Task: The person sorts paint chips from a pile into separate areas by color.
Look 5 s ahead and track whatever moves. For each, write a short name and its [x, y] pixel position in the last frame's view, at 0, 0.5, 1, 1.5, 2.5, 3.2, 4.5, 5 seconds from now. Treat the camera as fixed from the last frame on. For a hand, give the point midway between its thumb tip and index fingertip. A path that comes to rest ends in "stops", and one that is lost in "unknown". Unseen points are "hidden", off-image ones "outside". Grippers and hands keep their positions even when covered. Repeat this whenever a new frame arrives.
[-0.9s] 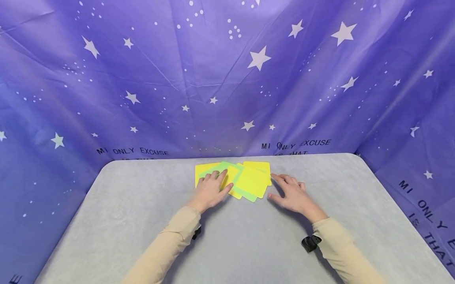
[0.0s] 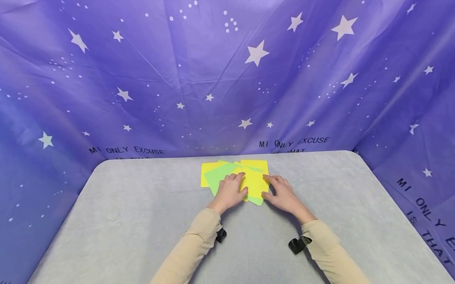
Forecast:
yellow paint chip: [253, 182] [255, 180] [257, 182] [247, 190] [205, 210] [189, 225] [188, 225] [187, 219]
green paint chip: [255, 200] [247, 179] stops
yellow paint chip: [240, 173] hidden hidden hidden [231, 172] stops
left hand: [249, 181] [249, 180] [247, 185] [237, 191] [194, 211] [180, 226] [183, 226] [200, 217]
right hand: [267, 185] [268, 183] [271, 185] [262, 193] [222, 211] [206, 228] [204, 227] [222, 213]

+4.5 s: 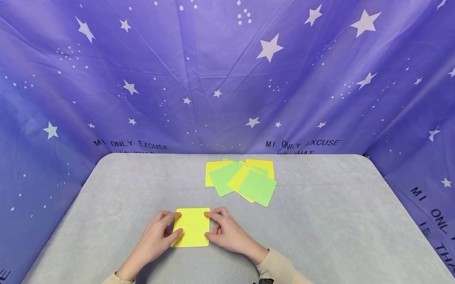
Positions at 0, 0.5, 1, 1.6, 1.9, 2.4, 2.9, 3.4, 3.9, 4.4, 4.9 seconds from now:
green paint chip: [257, 188] [257, 188] [257, 188] [257, 186] [260, 186] [261, 188] [265, 195] [272, 203] [282, 216] [286, 226] [284, 226]
left hand: [185, 225] [203, 217] [234, 212] [249, 191] [252, 186] [254, 187] [256, 192] [263, 201] [275, 215] [276, 227] [276, 228]
right hand: [207, 227] [226, 214] [254, 199] [274, 194] [275, 193] [277, 191] [280, 196] [286, 203] [296, 214] [299, 222] [298, 222]

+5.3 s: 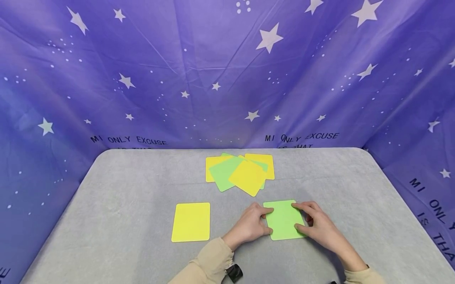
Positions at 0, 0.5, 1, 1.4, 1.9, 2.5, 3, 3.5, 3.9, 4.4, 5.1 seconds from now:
yellow paint chip: [247, 178] [247, 178] [247, 178] [247, 178] [247, 178] [248, 179] [251, 182] [254, 187] [249, 193] [236, 197] [218, 203]
left hand: [277, 224] [276, 220] [266, 209] [255, 196] [241, 178] [243, 175] [245, 180] [244, 186] [238, 193] [227, 196] [209, 203]
right hand: [297, 216] [296, 212] [284, 206] [274, 200] [267, 193] [266, 189] [268, 190] [271, 191] [265, 194] [252, 196] [233, 203]

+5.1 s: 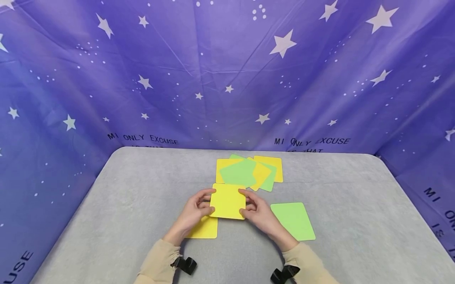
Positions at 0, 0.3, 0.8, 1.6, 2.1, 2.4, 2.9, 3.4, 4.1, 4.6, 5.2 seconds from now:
yellow paint chip: [228, 201] [216, 205] [200, 215] [198, 218] [207, 213] stops
green paint chip: [238, 174] [238, 174] [238, 174] [238, 174] [238, 174] [238, 174] [238, 174] [239, 170] [245, 177] [255, 185] [270, 194]
left hand: [218, 202] [207, 207] [193, 215] [190, 221] [193, 212] [205, 204] [227, 190] [232, 186] [230, 186] [238, 189] [253, 198]
right hand: [242, 203] [230, 207] [214, 215] [212, 221] [227, 210] [241, 198] [255, 179] [255, 175] [262, 182] [267, 189] [281, 196]

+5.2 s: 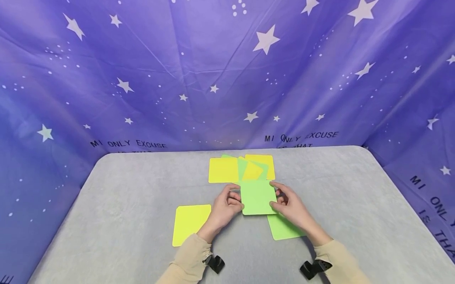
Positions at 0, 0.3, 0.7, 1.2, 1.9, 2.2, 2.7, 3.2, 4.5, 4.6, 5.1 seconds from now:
green paint chip: [259, 197] [269, 201] [279, 207] [285, 212] stops
yellow paint chip: [223, 170] [223, 170] [223, 170] [223, 170] [223, 170] [223, 170] [223, 170] [223, 170] [226, 168] [227, 171] [235, 177]
left hand: [245, 198] [255, 202] [267, 208] [272, 213] [263, 212] [257, 208] [244, 199] [220, 183] [212, 171] [213, 173] [218, 179]
right hand: [273, 195] [283, 199] [293, 204] [298, 209] [297, 206] [290, 202] [267, 193] [247, 181] [243, 168] [244, 169] [254, 176]

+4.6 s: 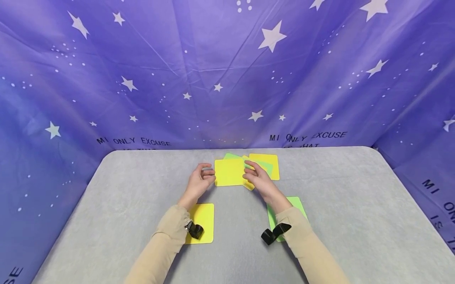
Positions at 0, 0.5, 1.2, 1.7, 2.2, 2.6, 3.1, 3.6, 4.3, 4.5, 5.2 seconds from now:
yellow paint chip: [230, 173] [237, 179] [238, 192] [233, 200] [224, 208] [213, 214] [199, 220] [194, 223] stops
left hand: [216, 171] [221, 178] [224, 190] [219, 198] [210, 205] [199, 210] [186, 215] [178, 216] [193, 209] [201, 207] [216, 184]
right hand: [247, 169] [258, 176] [256, 189] [250, 195] [242, 202] [231, 209] [218, 216] [213, 223] [226, 219] [232, 215] [250, 189]

